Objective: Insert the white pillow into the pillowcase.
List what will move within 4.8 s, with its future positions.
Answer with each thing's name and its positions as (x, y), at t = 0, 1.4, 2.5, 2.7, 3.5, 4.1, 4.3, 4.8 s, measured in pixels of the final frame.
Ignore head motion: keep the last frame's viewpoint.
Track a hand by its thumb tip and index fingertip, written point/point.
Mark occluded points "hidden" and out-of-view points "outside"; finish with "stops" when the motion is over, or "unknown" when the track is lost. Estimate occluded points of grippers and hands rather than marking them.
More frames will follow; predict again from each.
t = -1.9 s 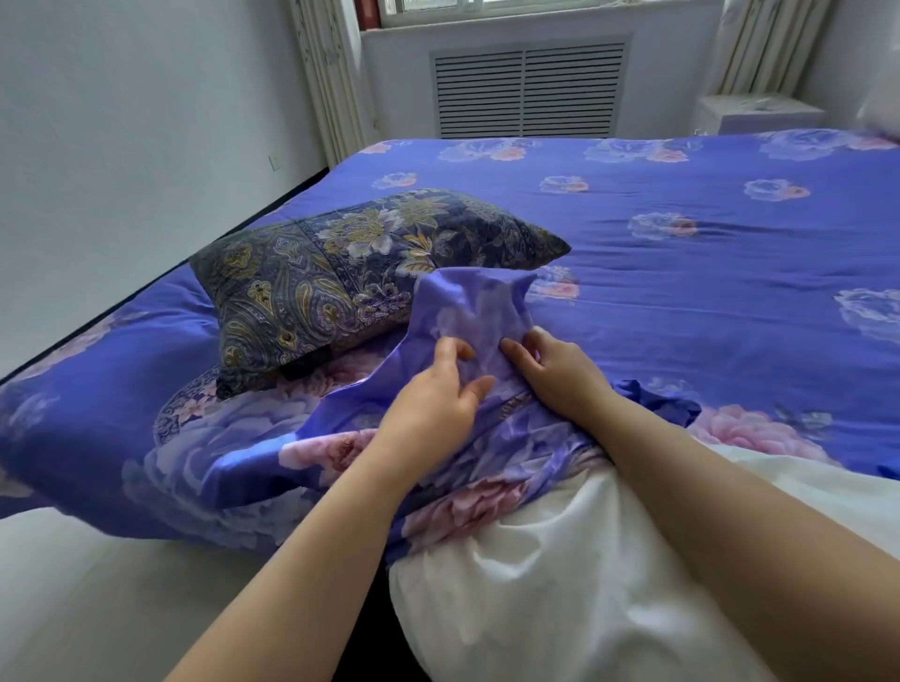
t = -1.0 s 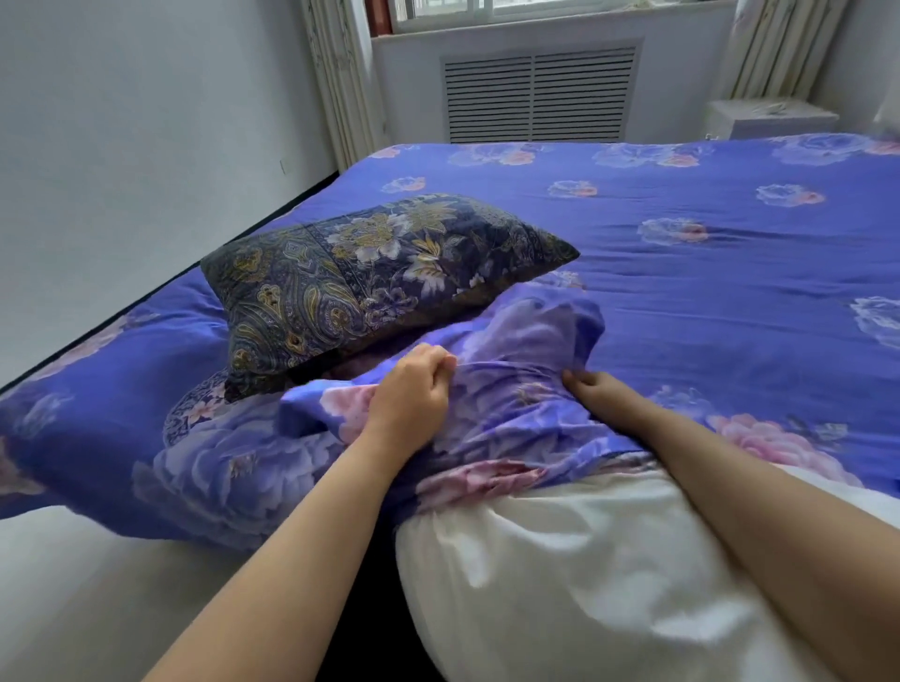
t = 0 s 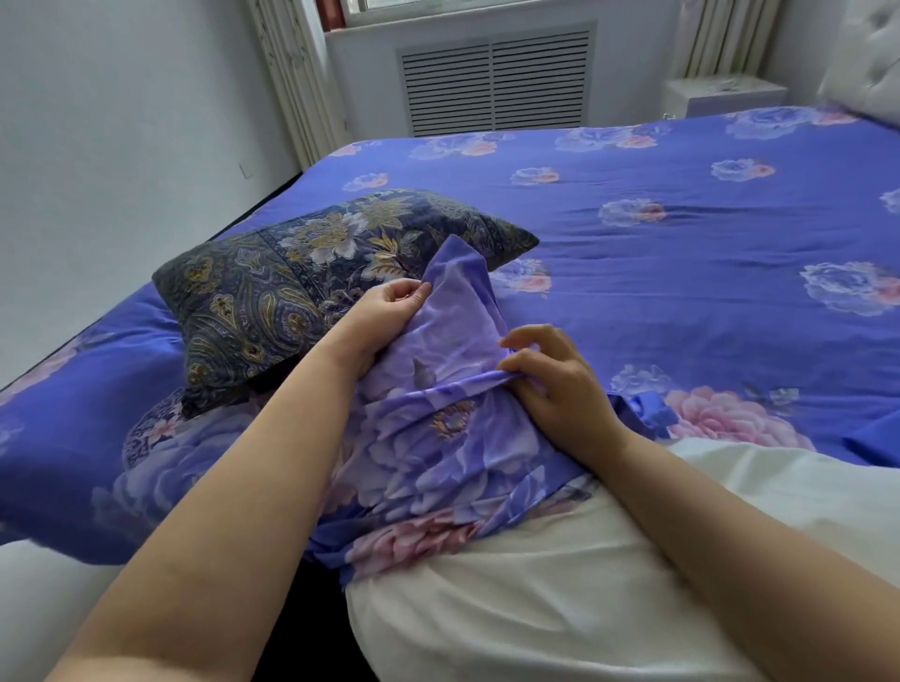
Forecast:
white pillow: (577, 598) (588, 548) (621, 588) (658, 504) (617, 383) (627, 383) (635, 385) (694, 338)
purple floral pillowcase: (443, 422) (412, 399) (437, 415) (418, 398) (396, 374) (403, 359) (412, 355) (478, 381)
left hand: (433, 286)/(440, 298) (330, 277)/(330, 296) (347, 299)/(348, 312) (334, 315)/(335, 319) (333, 413)/(312, 443) (327, 364)/(325, 385) (303, 328)/(299, 342) (327, 371)/(334, 395)
right hand: (508, 366)/(500, 369) (584, 427)/(557, 357) (623, 493)/(643, 466) (619, 374)/(630, 362) (446, 400)/(476, 387) (490, 401)/(477, 417) (519, 401)/(499, 420) (648, 395)/(680, 400)

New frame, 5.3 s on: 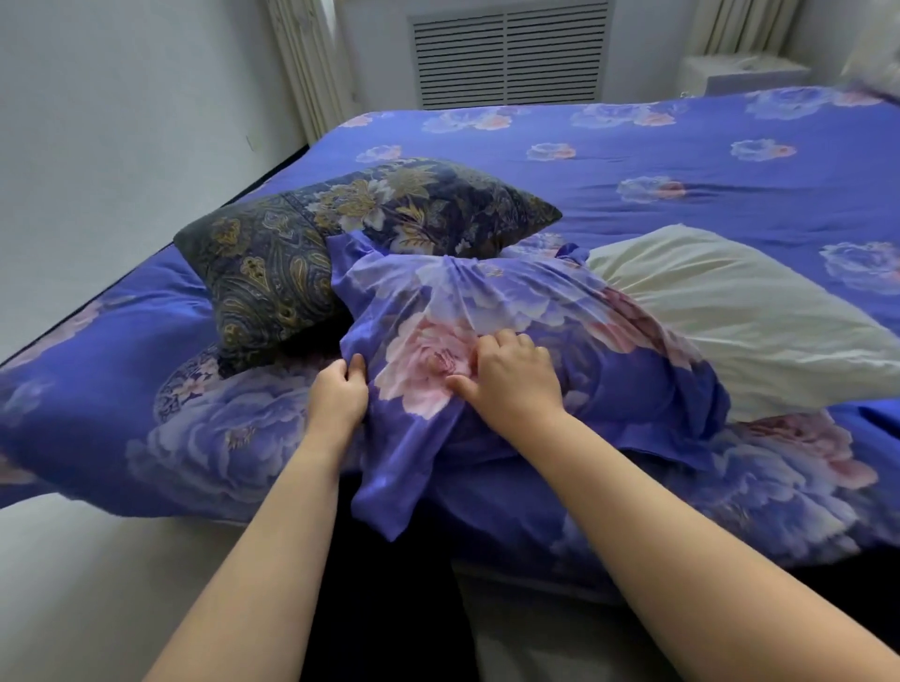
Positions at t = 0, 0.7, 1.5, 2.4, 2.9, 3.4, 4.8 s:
white pillow: (724, 316) (714, 310) (704, 316) (702, 320) (687, 319) (698, 320) (724, 323)
purple floral pillowcase: (520, 345) (511, 342) (510, 343) (508, 355) (504, 362) (509, 356) (517, 314)
left hand: (358, 355)/(360, 384) (347, 335)/(349, 349) (378, 366)/(352, 362) (350, 403)/(359, 399) unknown
right hand: (446, 372)/(480, 350) (459, 324)/(480, 337) (459, 334)/(469, 341) (397, 369)/(418, 354) (393, 342)/(405, 342) (393, 401)/(425, 374) (477, 314)/(485, 343)

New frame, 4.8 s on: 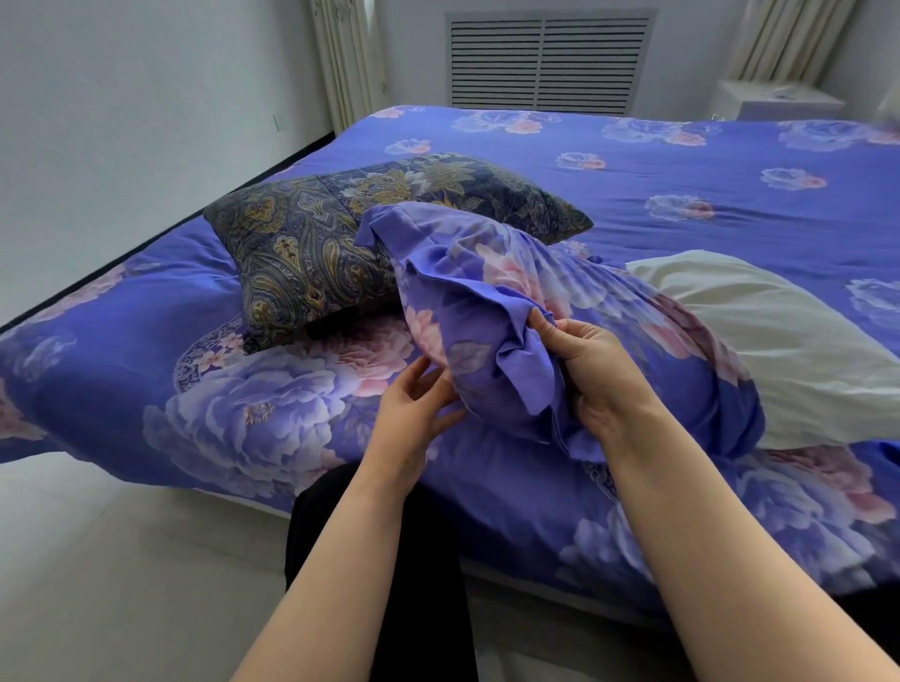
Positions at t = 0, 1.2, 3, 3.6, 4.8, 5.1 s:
white pillow: (780, 345) (759, 338) (809, 372) (853, 419) (846, 420) (866, 415)
purple floral pillowcase: (562, 316) (551, 345) (530, 372) (541, 384) (536, 390) (550, 406)
left hand: (455, 373)/(457, 359) (410, 401)/(420, 392) (364, 350)/(388, 363) (381, 383)/(404, 386) (436, 269)/(428, 222) (485, 240)/(459, 253)
right hand: (528, 312)/(531, 342) (455, 368)/(482, 387) (702, 400)/(717, 426) (716, 354)/(727, 376) (702, 378)/(702, 368) (717, 384)/(732, 370)

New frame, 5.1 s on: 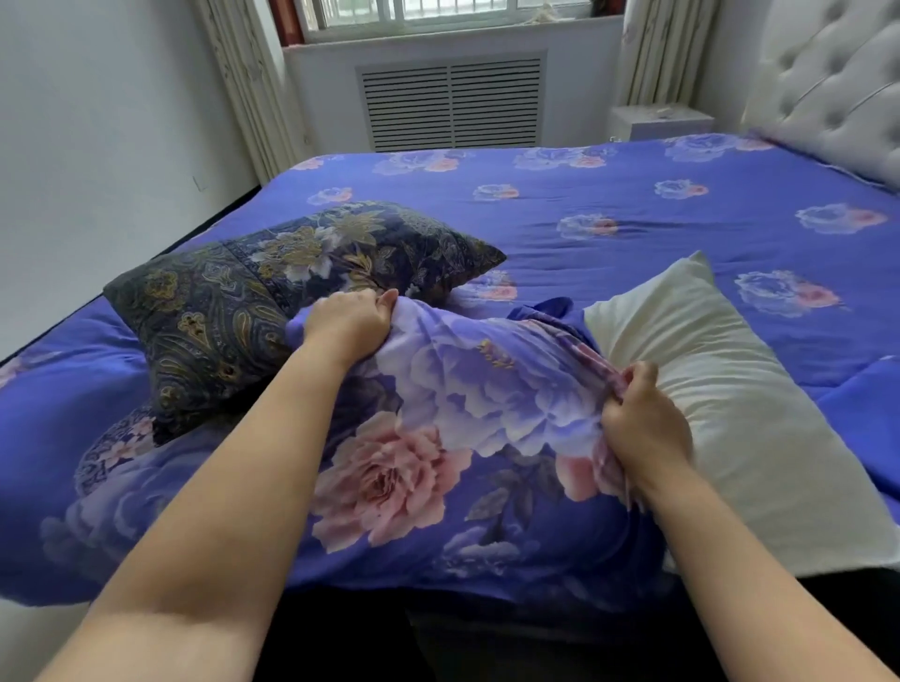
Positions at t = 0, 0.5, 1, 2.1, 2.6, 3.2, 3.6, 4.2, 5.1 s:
white pillow: (738, 408) (714, 306) (761, 440) (719, 363) (727, 412) (728, 396) (729, 390) (768, 410) (740, 376)
purple floral pillowcase: (471, 443) (470, 442) (482, 422) (480, 410) (469, 415) (466, 391) (462, 399) (476, 401) (482, 406)
left hand: (386, 289)/(367, 302) (329, 315)/(314, 343) (344, 275)/(328, 295) (348, 376)/(318, 381) (347, 416)/(341, 432) (283, 362)/(279, 375) (296, 389)/(292, 402) (329, 369)/(308, 342) (471, 381)/(444, 319)
right hand: (617, 397)/(628, 381) (538, 287)/(564, 295) (607, 245)/(654, 229) (621, 330)/(613, 322) (594, 415)/(603, 414) (682, 473)/(693, 490) (642, 408)/(664, 430) (637, 320)/(658, 340) (630, 335)/(649, 372)

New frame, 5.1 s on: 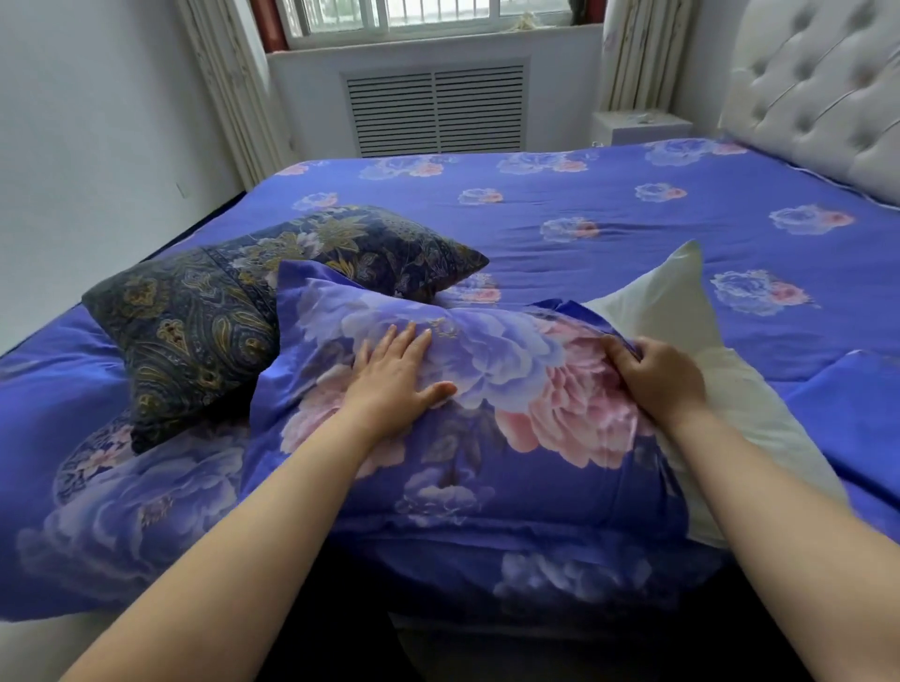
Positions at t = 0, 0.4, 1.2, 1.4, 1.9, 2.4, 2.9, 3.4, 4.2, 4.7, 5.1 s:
white pillow: (710, 373) (755, 357) (731, 407) (689, 435) (669, 427) (672, 428) (664, 442) (678, 439) (679, 430) (681, 424) (652, 530)
purple floral pillowcase: (464, 408) (476, 418) (459, 345) (435, 436) (415, 450) (417, 448) (410, 440) (400, 440) (416, 448) (427, 414) (414, 436)
left hand: (453, 382)/(426, 323) (480, 335)/(443, 326) (456, 402)/(426, 394) (428, 388)/(402, 372) (346, 382)/(336, 397) (354, 387)/(341, 402) (462, 438)/(451, 452) (500, 454)/(460, 423) (518, 458)/(495, 482) (551, 469)/(523, 424) (446, 471)/(448, 468)
right hand: (606, 335)/(626, 370) (653, 339)/(673, 380) (535, 446)/(544, 417) (453, 432)/(487, 424) (477, 425)/(498, 392) (475, 428)/(494, 395) (482, 375)/(489, 404) (494, 377)/(511, 412) (490, 371)/(525, 378) (529, 363)/(541, 365) (513, 386)/(523, 393)

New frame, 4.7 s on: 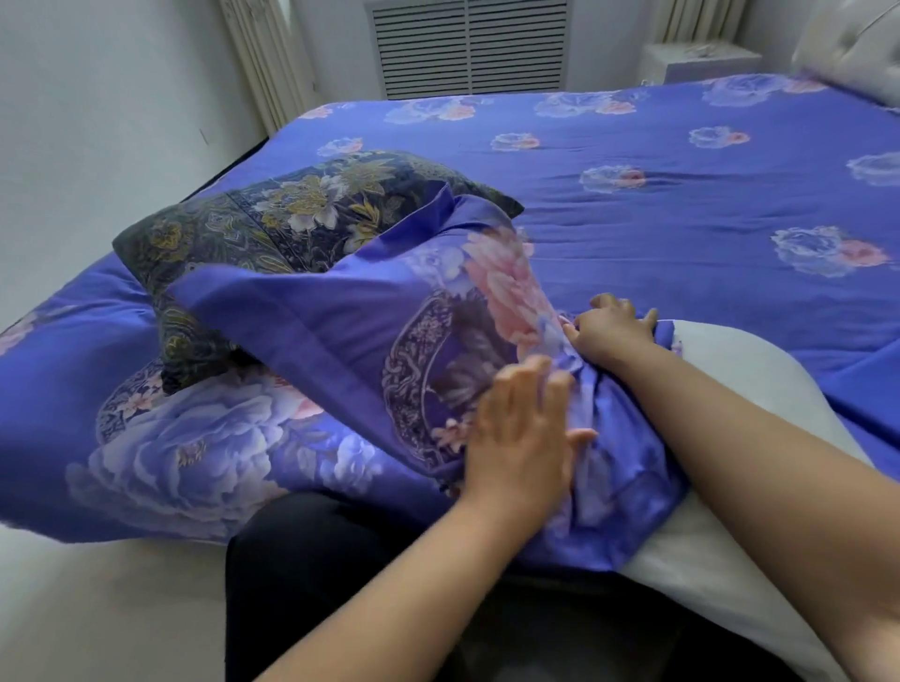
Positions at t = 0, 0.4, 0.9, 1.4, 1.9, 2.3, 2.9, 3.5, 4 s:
white pillow: (738, 394) (694, 502) (588, 462) (594, 463) (611, 509) (597, 500) (579, 509) (604, 424) (703, 468)
purple floral pillowcase: (457, 373) (443, 394) (567, 230) (594, 268) (590, 280) (572, 307) (626, 332) (597, 278) (591, 311)
left hand: (591, 435)/(563, 387) (476, 431)/(478, 428) (520, 232)/(514, 222) (532, 321)/(540, 313) (534, 387)/(526, 378) (512, 401)/(520, 405) (490, 330)/(474, 349) (498, 358)/(520, 330) (451, 333)/(477, 347)
right hand: (567, 323)/(578, 326) (549, 347)/(559, 354) (646, 227)/(673, 248) (603, 358)/(651, 289) (625, 418)/(628, 411) (651, 412)/(658, 420) (728, 425)/(700, 424) (671, 345)/(679, 314) (739, 363)/(746, 411)

